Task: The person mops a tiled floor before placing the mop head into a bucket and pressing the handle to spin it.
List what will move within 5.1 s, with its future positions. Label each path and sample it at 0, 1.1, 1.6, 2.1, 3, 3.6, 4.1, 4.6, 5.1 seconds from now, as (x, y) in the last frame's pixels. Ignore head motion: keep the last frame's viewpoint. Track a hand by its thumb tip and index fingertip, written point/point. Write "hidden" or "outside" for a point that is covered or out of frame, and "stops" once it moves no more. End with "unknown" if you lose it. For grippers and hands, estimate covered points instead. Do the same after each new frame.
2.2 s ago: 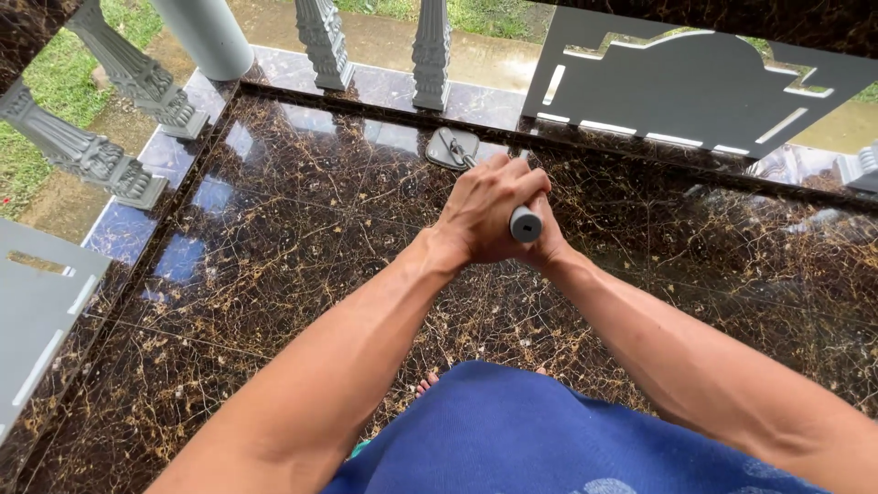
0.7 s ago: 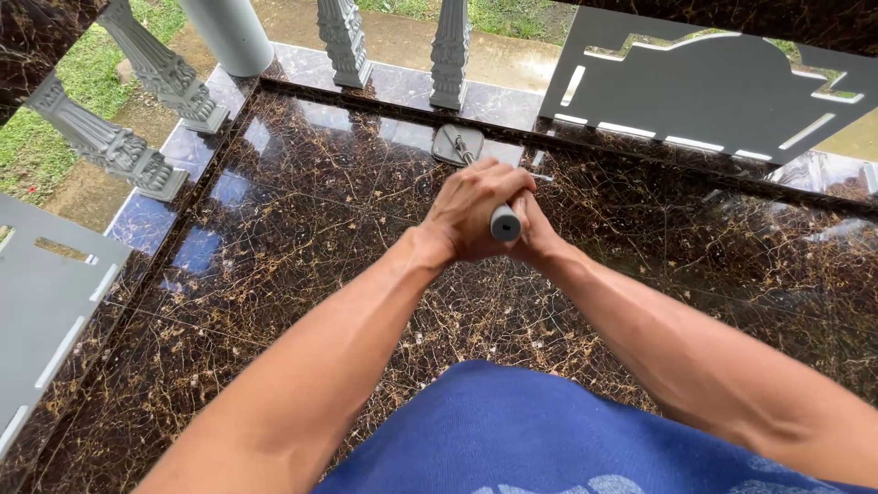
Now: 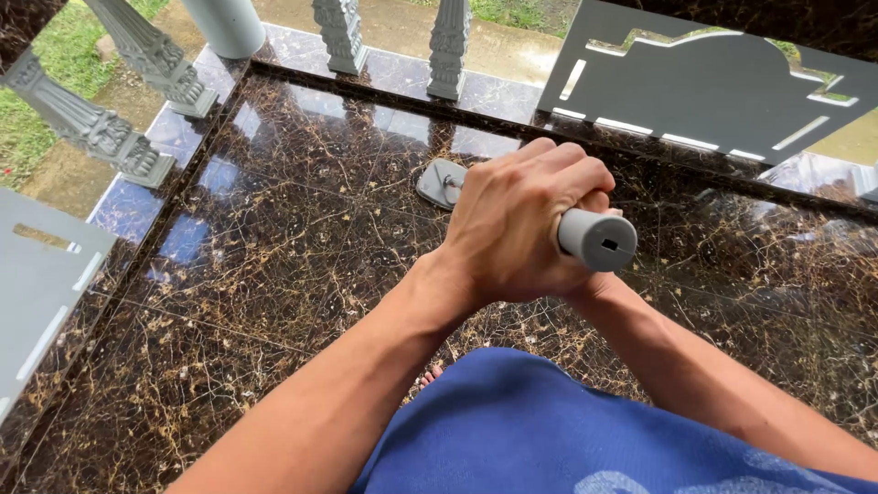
grey spin mop with metal handle: (494, 203) (504, 177) (506, 184) (486, 167) (413, 182) (385, 154) (367, 168) (310, 181) (316, 177)
left hand: (600, 228)/(592, 201) (540, 177)/(536, 165) (604, 186)/(599, 156) (538, 222)/(545, 199) (497, 214)/(479, 177) (409, 198)/(418, 176) (402, 217)/(406, 188) (357, 215)/(355, 165) (370, 211)/(378, 181)
right hand: (514, 214)/(549, 196) (476, 217)/(498, 155) (502, 194)/(524, 177) (490, 230)/(490, 204) (434, 204)/(455, 173) (399, 214)/(407, 182) (362, 217)/(381, 192) (340, 231)/(364, 201) (350, 216)/(365, 180)

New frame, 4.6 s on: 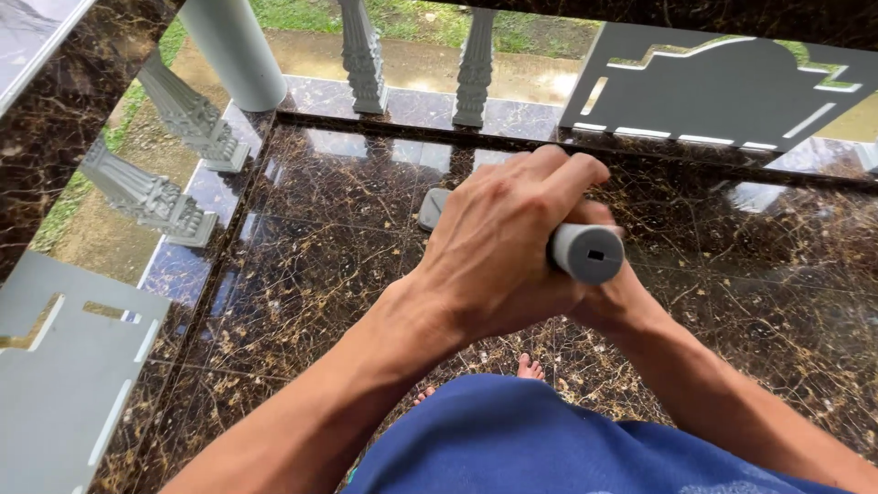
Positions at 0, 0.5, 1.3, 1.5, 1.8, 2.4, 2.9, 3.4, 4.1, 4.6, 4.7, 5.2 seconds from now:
grey spin mop with metal handle: (494, 224) (476, 217) (465, 188) (473, 201) (472, 216) (450, 171) (458, 187) (454, 191) (422, 161) (411, 155) (406, 152) (375, 194)
left hand: (593, 256)/(590, 208) (569, 247)/(578, 218) (535, 228)/(527, 213) (576, 227)/(550, 212) (577, 240)/(554, 224) (500, 204)/(505, 184) (531, 222)/(516, 201) (548, 207)/(534, 186) (483, 204)/(480, 172) (466, 199)/(466, 170) (458, 201)/(457, 175) (425, 207)/(409, 185)
right hand: (512, 267)/(513, 233) (492, 249)/(502, 212) (480, 257)/(495, 210) (497, 257)/(523, 204) (499, 263)/(531, 217) (462, 226)/(470, 187) (459, 257)/(494, 193) (473, 213)/(486, 191) (429, 219)/(443, 178) (420, 222)/(430, 176) (419, 223)/(427, 180) (377, 229)/(391, 188)

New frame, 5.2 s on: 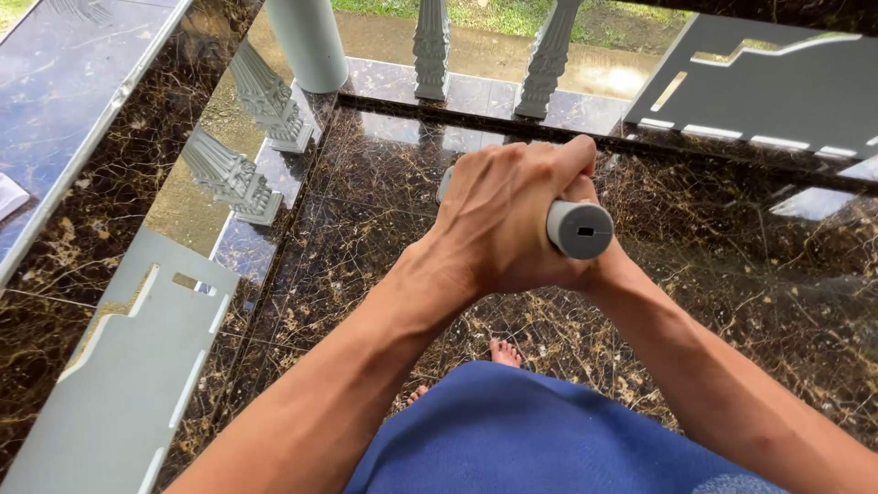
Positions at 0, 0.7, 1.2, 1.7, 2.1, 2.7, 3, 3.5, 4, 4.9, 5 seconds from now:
grey spin mop with metal handle: (505, 200) (474, 161) (469, 160) (469, 187) (460, 181) (461, 151) (453, 174) (458, 206) (454, 191) (440, 143) (440, 147)
left hand: (579, 220)/(560, 195) (530, 221)/(533, 192) (517, 226)/(523, 200) (550, 237)/(538, 190) (538, 248)/(543, 208) (500, 210)/(505, 182) (500, 230)/(503, 201) (498, 229)/(481, 184) (528, 222)/(521, 198) (492, 193)/(485, 148) (516, 195)/(491, 145)
right hand: (493, 235)/(510, 192) (478, 226)/(492, 195) (475, 236)/(489, 201) (473, 239)/(488, 183) (500, 205)/(487, 191) (462, 220)/(466, 189) (466, 240)/(462, 202) (426, 239)/(436, 186) (461, 223)/(471, 198) (447, 198)/(457, 149) (448, 198)/(465, 138)

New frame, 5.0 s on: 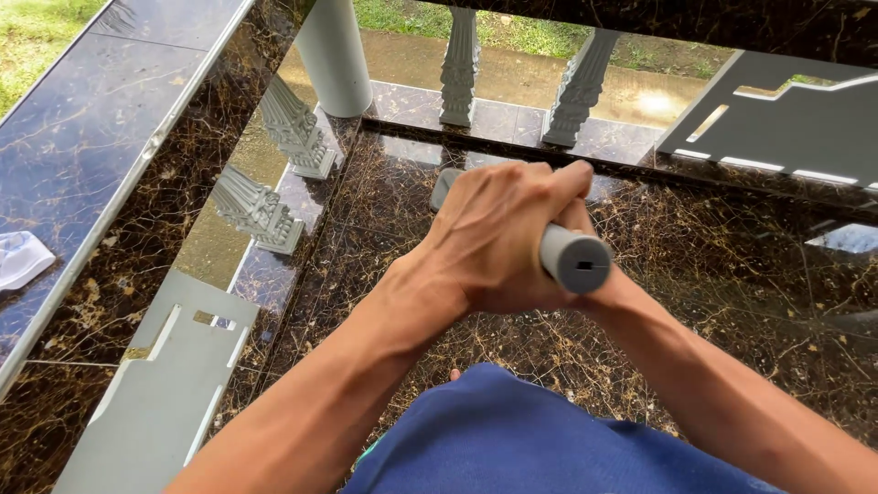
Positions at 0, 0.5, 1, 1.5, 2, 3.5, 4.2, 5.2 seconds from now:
grey spin mop with metal handle: (498, 213) (495, 202) (479, 163) (482, 195) (451, 262) (446, 228) (406, 264) (403, 171)
left hand: (581, 272)/(556, 219) (574, 239)/(563, 217) (526, 188)/(534, 160) (551, 228)/(542, 200) (548, 301)/(552, 261) (531, 260)/(520, 236) (488, 317)/(482, 286) (457, 219)/(457, 197)
right hand: (502, 262)/(520, 200) (494, 239)/(504, 213) (476, 198)/(488, 158) (482, 246)/(503, 191) (462, 295)/(479, 256) (474, 275)/(492, 219) (429, 300)/(441, 277) (411, 230)/(422, 203)

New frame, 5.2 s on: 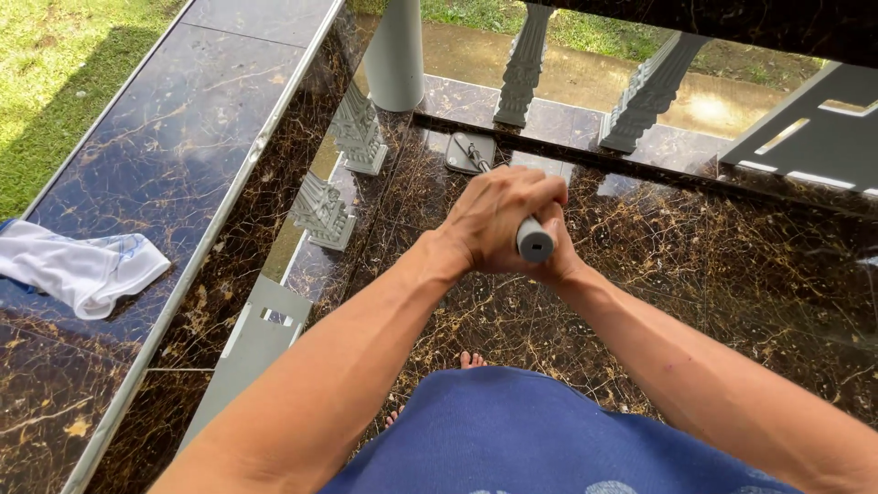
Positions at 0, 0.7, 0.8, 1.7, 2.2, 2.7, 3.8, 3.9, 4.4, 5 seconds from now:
grey spin mop with metal handle: (490, 174) (471, 283) (471, 282) (454, 195) (464, 225) (447, 232) (563, 281) (600, 312) (726, 427) outside
left hand: (550, 228)/(551, 206) (580, 354)/(561, 304) (577, 351)/(563, 310) (496, 258)/(502, 232) (476, 265)/(456, 147) (479, 220)/(471, 198) (590, 325)/(577, 256) (575, 351)/(580, 288) (715, 419)/(722, 406) (811, 451)/(807, 446)
right hand: (490, 234)/(502, 206) (466, 326)/(491, 280) (474, 318)/(497, 276) (456, 260)/(462, 228) (424, 221)/(442, 219) (384, 268)/(410, 240) (564, 310)/(562, 295) (585, 331)/(598, 323) outside outside

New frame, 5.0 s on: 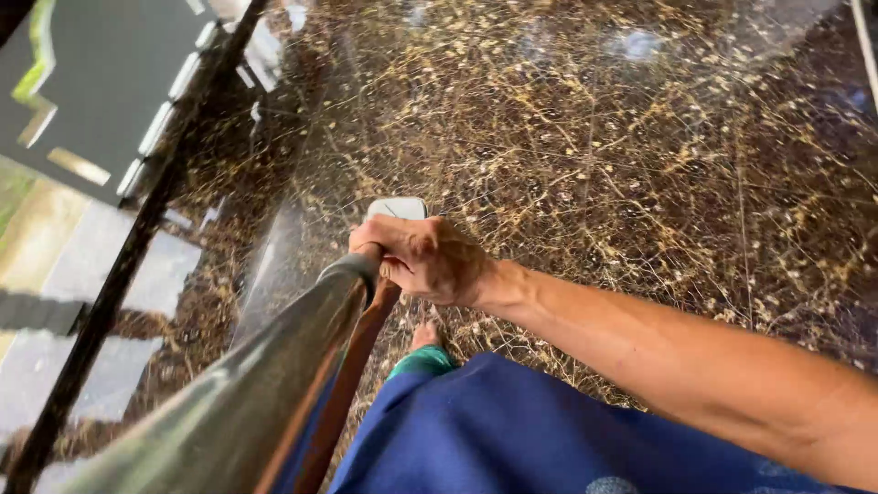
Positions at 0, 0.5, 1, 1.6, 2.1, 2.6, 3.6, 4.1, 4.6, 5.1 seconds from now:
grey spin mop with metal handle: (368, 257) (424, 187) (439, 76) outside outside outside outside outside outside outside
left hand: (388, 240)/(387, 238) (435, 186)/(440, 187) (459, 93)/(449, 92) (587, 37)/(581, 39) (635, 0)/(635, 10) outside outside outside outside outside
right hand: (369, 261)/(361, 251) (432, 169)/(432, 153) (472, 49)/(476, 27) outside outside outside outside outside outside outside

